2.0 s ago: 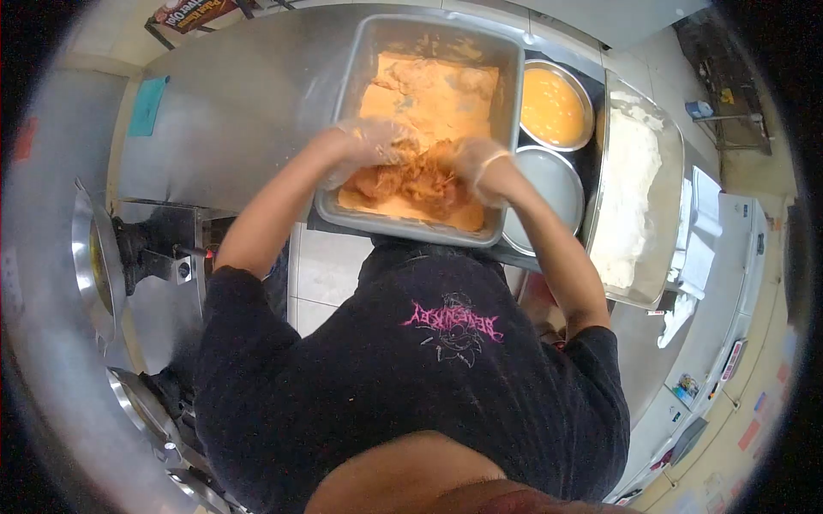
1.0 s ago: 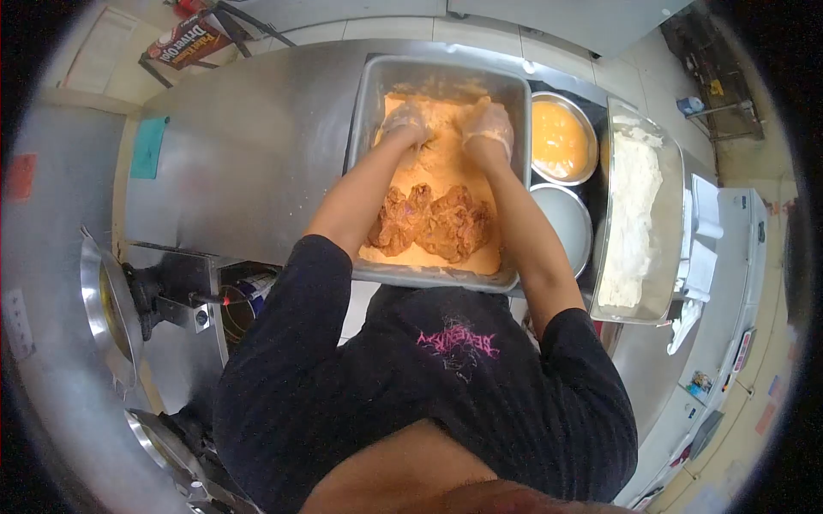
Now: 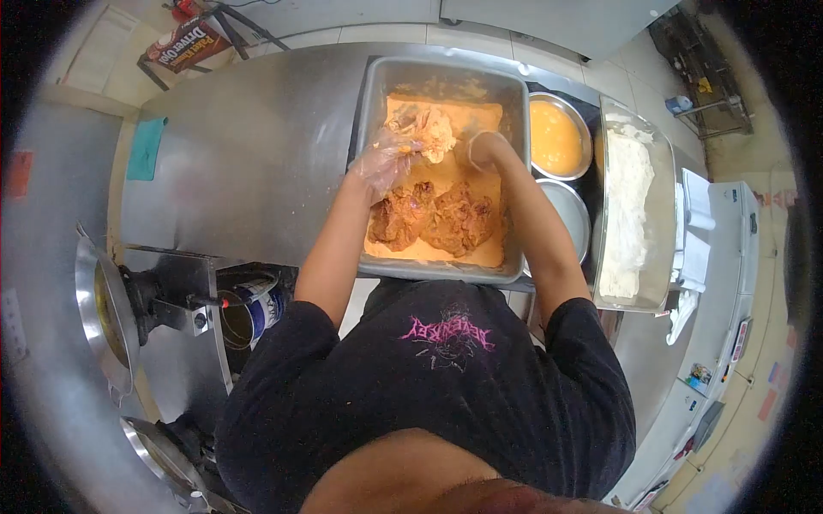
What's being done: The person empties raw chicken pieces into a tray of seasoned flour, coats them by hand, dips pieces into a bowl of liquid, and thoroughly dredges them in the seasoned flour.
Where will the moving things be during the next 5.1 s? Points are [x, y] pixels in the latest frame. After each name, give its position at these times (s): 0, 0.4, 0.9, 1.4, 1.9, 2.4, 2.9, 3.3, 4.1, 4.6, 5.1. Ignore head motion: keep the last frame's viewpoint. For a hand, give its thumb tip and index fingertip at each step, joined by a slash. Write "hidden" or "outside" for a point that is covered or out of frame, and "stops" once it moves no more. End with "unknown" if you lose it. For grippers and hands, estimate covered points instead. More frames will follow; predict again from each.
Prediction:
flour-coated chicken piece: [426, 131] [421, 137] [417, 145] [426, 154] [413, 158] [414, 173] [441, 191] [482, 166] [510, 119] [564, 113] [552, 132]
flour-coated chicken piece: [478, 131] [475, 138] [477, 141] [465, 178] [440, 161] [451, 162] [475, 200] [506, 189] [533, 114] [572, 110] hidden
left hand: [420, 140]/[422, 130] [414, 139]/[408, 112] [383, 117]/[418, 118] [384, 119]/[425, 127] [383, 129]/[429, 135] [411, 157]/[413, 149] [450, 206]/[438, 147] [430, 189]/[424, 155] [412, 154]/[425, 145] [410, 154]/[415, 146] [412, 158]/[410, 149]
right hand: [466, 156]/[468, 154] [467, 145]/[464, 133] [499, 117]/[485, 113] [458, 157]/[456, 146] [436, 176]/[437, 155] [449, 180]/[459, 150] [455, 167]/[459, 167] [492, 160]/[489, 139] [526, 97]/[528, 100] [559, 108]/[565, 105] [540, 132]/[542, 127]

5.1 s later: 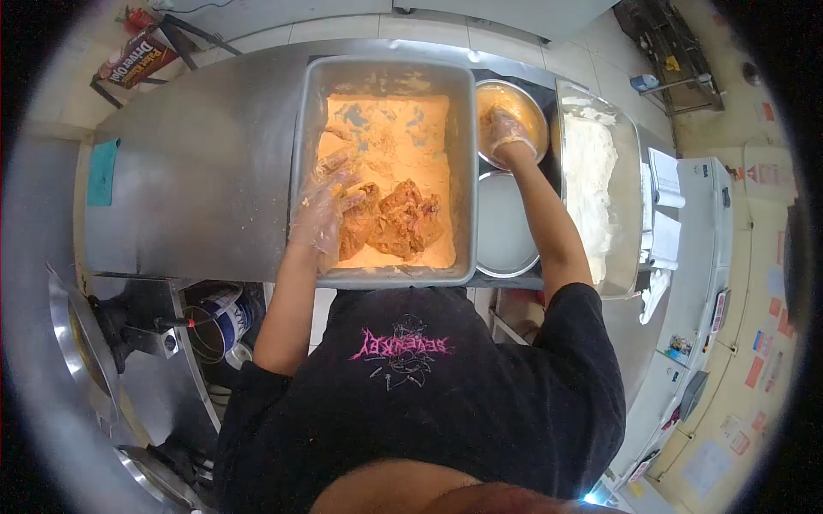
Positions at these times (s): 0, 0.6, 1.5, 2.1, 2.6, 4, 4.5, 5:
flour-coated chicken piece: [502, 122] [502, 120] [509, 101] [513, 95] [529, 102] [346, 168] stops
flour-coated chicken piece: hidden hidden [519, 108] [526, 90] [540, 96] [365, 181] stops
left hand: [345, 168]/[344, 157] [342, 179]/[338, 162] [381, 169]/[381, 153] [529, 136]/[521, 128] [512, 135]/[503, 129] [399, 226]/[393, 200] [401, 211]/[394, 200] [390, 219]/[384, 212]
right hand: [489, 123]/[491, 117] [501, 128]/[500, 114] [517, 79]/[522, 87] [516, 87]/[522, 84] [537, 88]/[534, 95] [459, 150]/[401, 143] [446, 151]/[404, 134] [439, 137]/[409, 122]

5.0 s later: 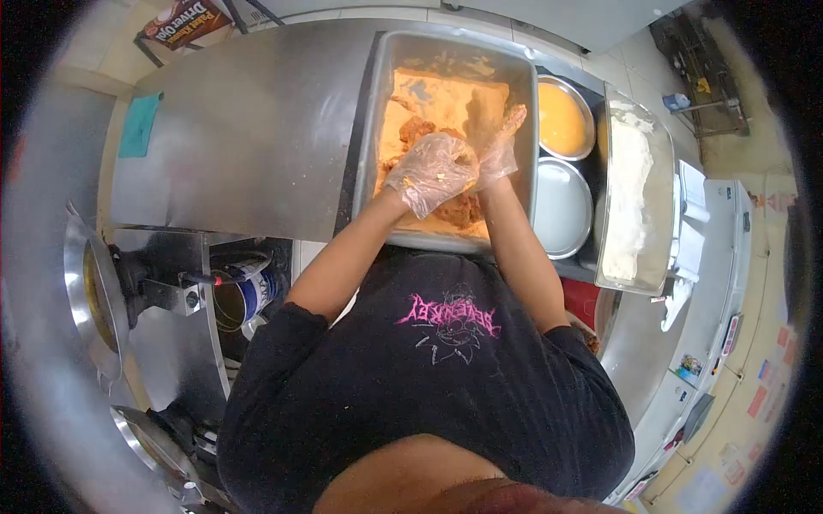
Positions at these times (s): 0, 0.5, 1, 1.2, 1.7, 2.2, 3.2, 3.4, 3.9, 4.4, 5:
pile of marinated chicken pieces: [450, 207] [450, 207] [450, 207] [450, 207] [450, 207] [442, 180] [456, 131] [456, 131] [470, 112] [454, 146] [450, 185]
left hand: [472, 173]/[464, 167] [429, 150]/[420, 142] [407, 55]/[418, 60] [421, 57]/[426, 51] [434, 53]/[434, 55] [427, 105]/[423, 121] [401, 134]/[401, 163] [408, 154]/[409, 182] [438, 94]/[439, 101] [440, 119]/[428, 133] [432, 161]/[430, 164]
right hand: [516, 109]/[485, 95] [487, 131]/[481, 110] [454, 129]/[451, 115] [446, 118]/[450, 118] [452, 134]/[451, 129] [483, 145]/[474, 134] [499, 171]/[485, 177] [470, 176]/[456, 180] [488, 119]/[478, 121] [456, 118]/[458, 126] [453, 150]/[456, 159]

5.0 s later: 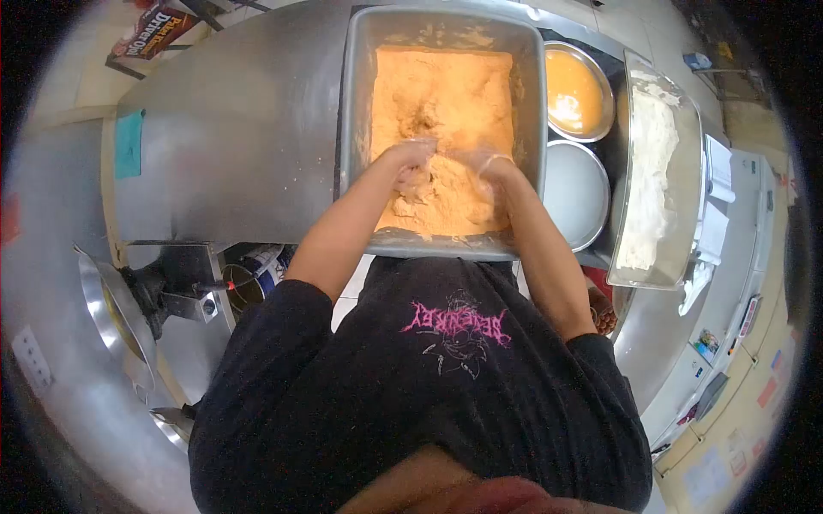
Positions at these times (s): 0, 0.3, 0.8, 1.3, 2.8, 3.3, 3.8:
pile of marinated chicken pieces: [444, 190] [444, 194] [438, 191] [435, 158] [439, 207] [436, 221] [446, 171]
left hand: [429, 148]/[428, 148] [422, 154]/[418, 154] [418, 163]/[417, 171] [401, 110]/[408, 110] [428, 169]/[421, 170] [432, 191]/[427, 188] [426, 146]/[401, 138]
right hand: [446, 145]/[453, 150] [459, 169]/[472, 171] [482, 168]/[475, 175] [456, 118]/[443, 126] [452, 168]/[464, 169] [448, 197]/[448, 199] [473, 168]/[488, 159]

